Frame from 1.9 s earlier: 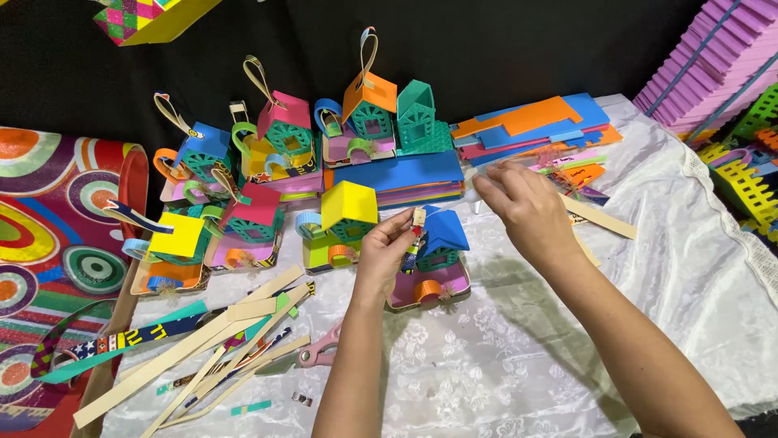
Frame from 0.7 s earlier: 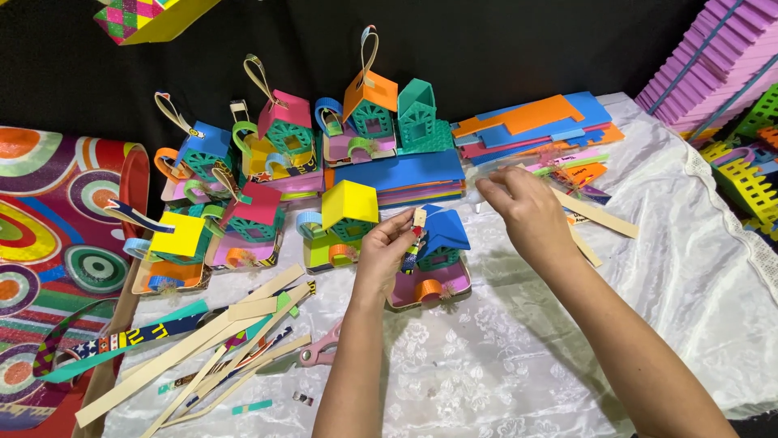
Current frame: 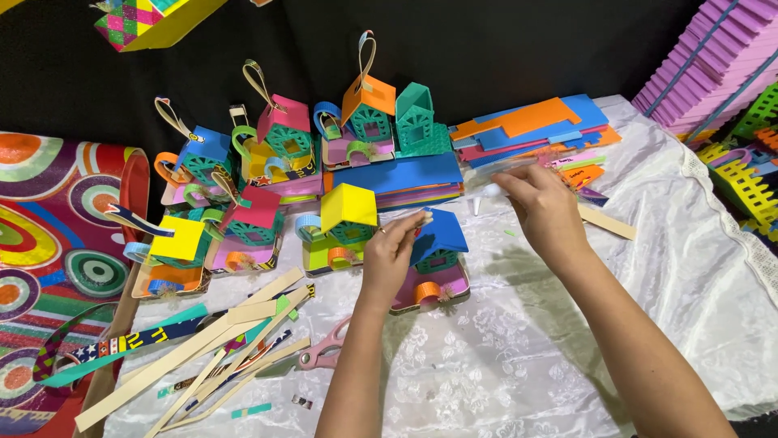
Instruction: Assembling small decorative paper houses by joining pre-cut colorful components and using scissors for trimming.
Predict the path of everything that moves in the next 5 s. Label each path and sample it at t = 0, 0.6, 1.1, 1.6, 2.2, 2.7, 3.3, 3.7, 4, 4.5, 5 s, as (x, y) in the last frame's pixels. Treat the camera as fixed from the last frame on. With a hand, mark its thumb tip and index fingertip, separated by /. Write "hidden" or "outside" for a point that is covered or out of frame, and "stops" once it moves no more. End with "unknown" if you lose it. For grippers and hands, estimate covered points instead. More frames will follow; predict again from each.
left hand: (413, 234)/(424, 213) (425, 239)/(441, 229) (425, 238)/(441, 230) (427, 237)/(442, 230) (414, 233)/(428, 222) (411, 231)/(413, 213) (414, 232)/(421, 216) stops

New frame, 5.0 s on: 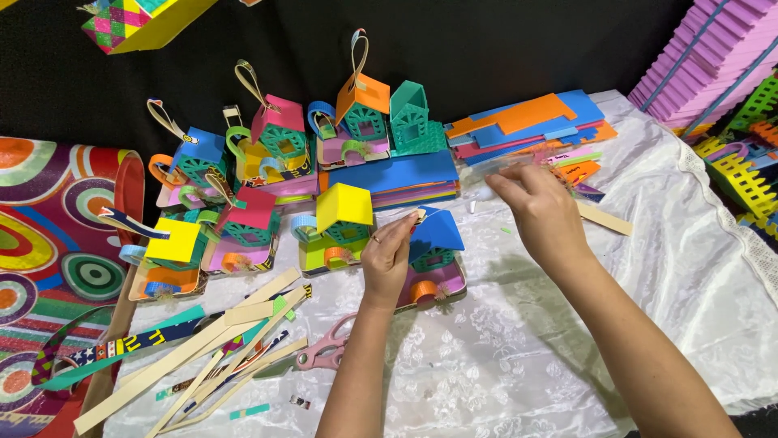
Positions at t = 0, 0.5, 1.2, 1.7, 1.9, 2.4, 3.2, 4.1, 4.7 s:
patterned paper strip loop: (418, 217) (426, 211) (424, 216) (427, 218) (431, 216) (425, 216) hidden (412, 197) (416, 189)
small glue bottle with thin nozzle: (486, 190) (508, 212) (499, 230) (498, 226) (499, 224) (495, 229) hidden hidden hidden
left hand: (409, 232)/(417, 214) (405, 231)/(415, 212) (395, 223)/(413, 218) (395, 224)/(416, 219) (401, 222)/(422, 218) (400, 216)/(416, 215) (413, 212)/(437, 208) (420, 211)/(414, 199) (423, 210)/(415, 193)
right hand: (507, 188)/(492, 185) (502, 223)/(500, 204) (486, 244)/(491, 228) (489, 240)/(497, 221) (490, 242)/(498, 220) (514, 217)/(529, 204) (435, 234)/(442, 228) (420, 219)/(413, 208) (429, 221)/(421, 209)

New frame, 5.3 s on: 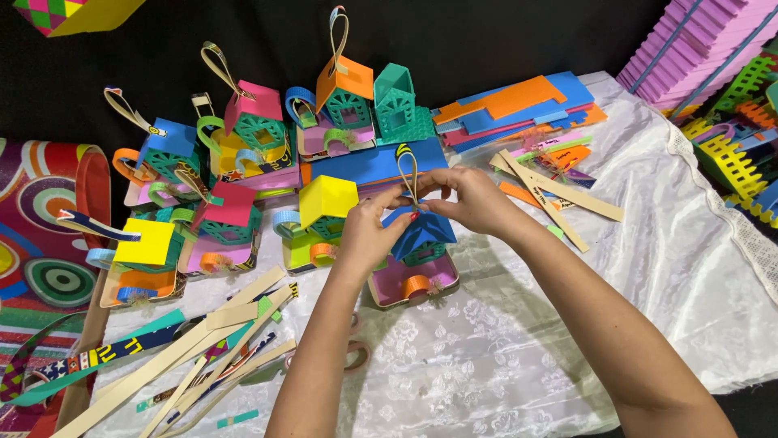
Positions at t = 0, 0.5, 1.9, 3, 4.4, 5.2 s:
patterned paper strip loop: (407, 174) (399, 184) (407, 194) (404, 198) (410, 195) (414, 194)
left hand: (410, 217)/(403, 188) (408, 222)/(405, 182) (410, 224)/(405, 207) (409, 223)/(404, 206) (402, 235)/(414, 221) (398, 245)/(415, 221)
right hand: (423, 206)/(413, 187) (422, 211)/(410, 194) (427, 219)/(420, 208) (425, 219)/(417, 209) (431, 218)/(421, 208) (454, 224)/(430, 218)

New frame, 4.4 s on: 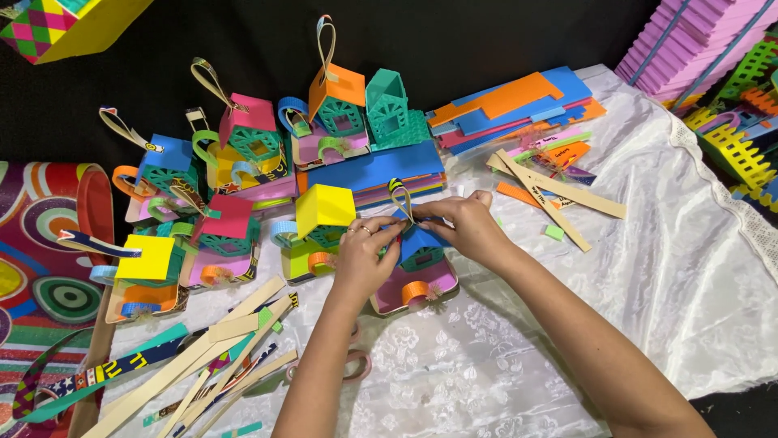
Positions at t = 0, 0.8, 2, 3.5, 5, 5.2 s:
patterned paper strip loop: (401, 201) (406, 199) (417, 198) (401, 201) (407, 206) (399, 207)
left hand: (395, 241)/(407, 226) (392, 252)/(408, 226) (395, 252)/(410, 228) (393, 249)/(409, 226) (406, 226)/(404, 213) (408, 226)/(407, 219)
right hand: (424, 223)/(413, 214) (448, 228)/(423, 223) (436, 231)/(424, 229) (442, 234)/(423, 225) stops

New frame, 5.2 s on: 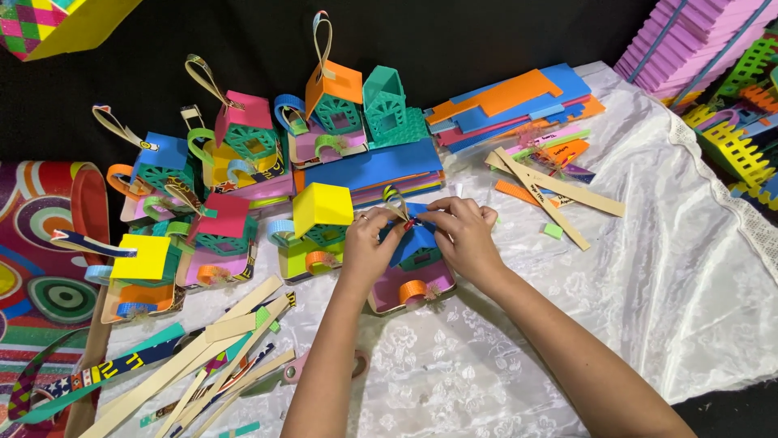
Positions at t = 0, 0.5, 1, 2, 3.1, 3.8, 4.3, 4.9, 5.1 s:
patterned paper strip loop: (396, 204) (399, 204) (401, 204) (411, 200) (407, 207) (386, 199) (377, 218) (384, 231) (384, 232)
left hand: (406, 224)/(404, 217) (407, 225)/(404, 220) (391, 234)/(396, 222) (409, 225)/(407, 208) (395, 251)/(405, 227) (404, 220)/(400, 211) (389, 226)/(398, 226) (396, 245)/(403, 243) (406, 250)/(408, 244)
right hand: (442, 227)/(423, 219) (438, 231)/(421, 224) (442, 230)/(422, 224) (437, 230)/(422, 227) (442, 232)/(421, 218) (461, 209)/(465, 187) (412, 243)/(408, 231) (414, 243)/(411, 248) (416, 245)/(414, 250)

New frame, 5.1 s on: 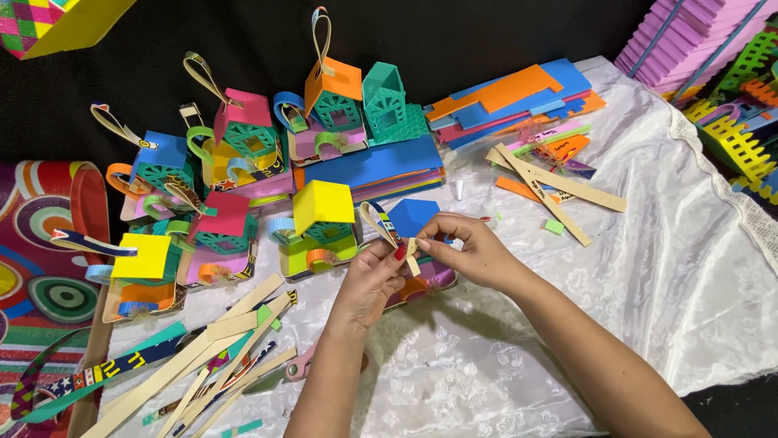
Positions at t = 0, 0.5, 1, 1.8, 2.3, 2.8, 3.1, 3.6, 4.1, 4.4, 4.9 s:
patterned paper strip loop: (387, 230) (376, 230) (388, 230) (383, 231) (383, 231) (382, 230) (379, 228) (373, 205) (372, 206) (371, 212) (368, 214)
small glue bottle with thin nozzle: (484, 219) (484, 219) (475, 207) (454, 181) (451, 183) (451, 181) (450, 178) (448, 165) (448, 170) (448, 182) (440, 178)
left hand: (408, 248)/(411, 242) (397, 241)/(398, 240) (398, 241)/(402, 228) (387, 237)/(388, 240) (389, 235)/(391, 236) (387, 236)/(389, 238) (385, 233)/(386, 236) (379, 209)/(377, 215) (379, 209)/(380, 216) (375, 214)/(375, 223) (375, 216)/(375, 225)
right hand: (418, 243)/(416, 247) (486, 200)/(518, 175) (476, 205)/(468, 184) (465, 170)/(454, 168) (463, 168)/(455, 170) (465, 162)/(458, 165) (460, 165)/(454, 166) (460, 146)/(454, 149) (459, 158)/(453, 156) (459, 168)/(452, 163) (455, 155)/(443, 156)

